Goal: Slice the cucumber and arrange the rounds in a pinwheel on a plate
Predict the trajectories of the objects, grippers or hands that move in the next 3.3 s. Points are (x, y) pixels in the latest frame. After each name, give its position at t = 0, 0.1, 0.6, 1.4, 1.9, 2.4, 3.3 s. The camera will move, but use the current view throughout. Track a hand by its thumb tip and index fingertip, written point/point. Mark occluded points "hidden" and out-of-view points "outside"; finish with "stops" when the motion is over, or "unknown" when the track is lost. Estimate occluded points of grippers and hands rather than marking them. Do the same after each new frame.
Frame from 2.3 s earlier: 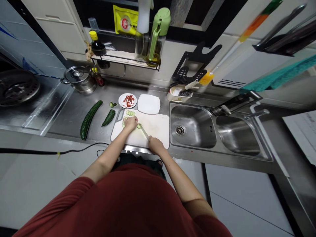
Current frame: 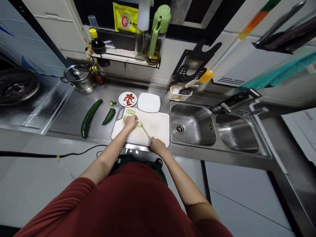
kitchen knife: (147, 134) (146, 133) (147, 133) (146, 131) (148, 135) (152, 132) (153, 131)
small sliced cucumber piece: (139, 124) (139, 124) (139, 124) (138, 124) (140, 124) (140, 124) (126, 124)
left hand: (138, 121)/(137, 120) (138, 121)/(137, 121) (138, 121)/(137, 120) (138, 122)/(137, 120) (138, 123)/(139, 122) (139, 124)/(139, 123) (125, 126)/(125, 124)

